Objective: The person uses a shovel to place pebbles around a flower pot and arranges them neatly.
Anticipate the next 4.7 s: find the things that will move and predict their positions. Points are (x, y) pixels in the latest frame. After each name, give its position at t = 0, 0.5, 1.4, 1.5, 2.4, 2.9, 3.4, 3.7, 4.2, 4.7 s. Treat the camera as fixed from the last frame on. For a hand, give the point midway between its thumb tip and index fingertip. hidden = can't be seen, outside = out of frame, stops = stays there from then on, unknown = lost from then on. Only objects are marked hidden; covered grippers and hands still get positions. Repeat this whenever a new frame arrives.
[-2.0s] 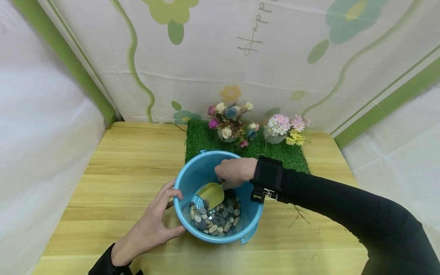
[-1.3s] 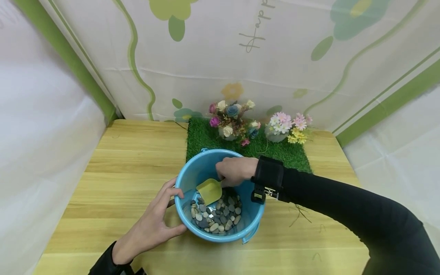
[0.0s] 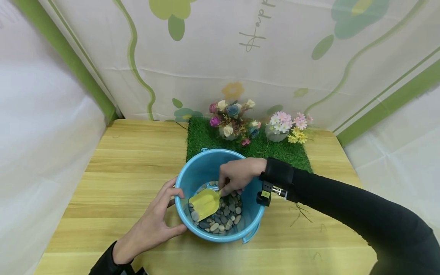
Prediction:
yellow plastic shovel: (212, 199) (213, 201) (221, 199) (221, 199) (250, 177) (283, 160) (307, 159) (312, 162) stops
dark oblong pebble: hidden (194, 207) (195, 206) (196, 205) (223, 174) (260, 149) (290, 146) (295, 150) (295, 151) (288, 154)
right hand: (223, 198) (222, 200) (235, 196) (236, 195) (268, 177) (305, 165) (327, 166) (328, 168) (325, 167) (324, 164)

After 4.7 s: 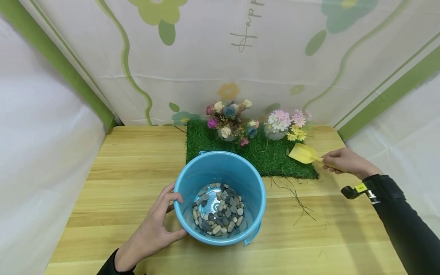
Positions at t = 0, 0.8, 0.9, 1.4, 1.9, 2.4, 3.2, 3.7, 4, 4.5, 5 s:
yellow plastic shovel: (311, 157) (331, 148) (337, 146) (326, 129) (275, 139) (246, 155) (227, 175) (222, 185) (222, 190) (223, 193) (221, 194)
right hand: (325, 160) (348, 156) (351, 156) (346, 141) (298, 144) (266, 157) (237, 175) (233, 187) (232, 189) (229, 192) (229, 195)

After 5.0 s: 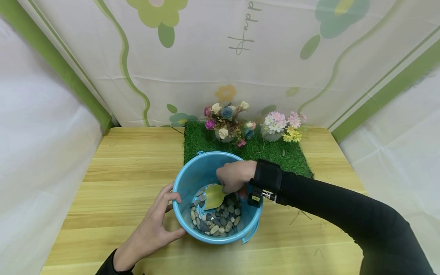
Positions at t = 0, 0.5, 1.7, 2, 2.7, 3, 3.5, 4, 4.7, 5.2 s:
yellow plastic shovel: (219, 194) (214, 193) (210, 199) (210, 200) (212, 201) (212, 201) (214, 200) (214, 200) (216, 199) (221, 195)
right hand: (227, 195) (223, 197) (222, 199) (221, 200) (221, 201) (222, 199) (224, 197) (223, 197) (229, 193) (235, 188)

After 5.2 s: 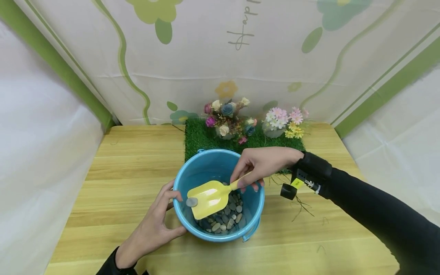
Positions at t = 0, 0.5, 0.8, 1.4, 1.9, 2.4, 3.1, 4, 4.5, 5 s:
yellow plastic shovel: (221, 193) (233, 176) (247, 161) (275, 146) (297, 151) (302, 155) (303, 156) (306, 151) (292, 146) (265, 144)
light gray round pebble: (192, 202) (203, 180) (218, 160) (251, 138) (276, 141) (285, 146) (284, 150) hidden hidden (284, 151)
right hand: (235, 186) (251, 173) (265, 161) (294, 149) (315, 156) (318, 159) (316, 158) (321, 153) (314, 148) (288, 145)

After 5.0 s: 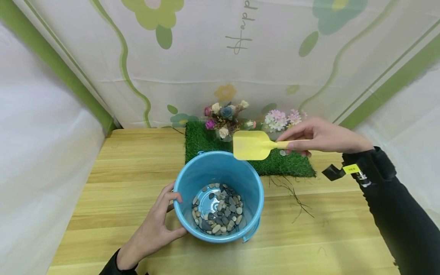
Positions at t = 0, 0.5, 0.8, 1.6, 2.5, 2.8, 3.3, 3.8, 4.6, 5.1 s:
yellow plastic shovel: (264, 145) (237, 163) (229, 171) (227, 193) (226, 203) (222, 210) (222, 210) (222, 210) stops
right hand: (286, 146) (254, 161) (242, 169) (235, 190) (233, 199) (229, 204) (228, 203) (228, 202) (229, 203) (229, 198)

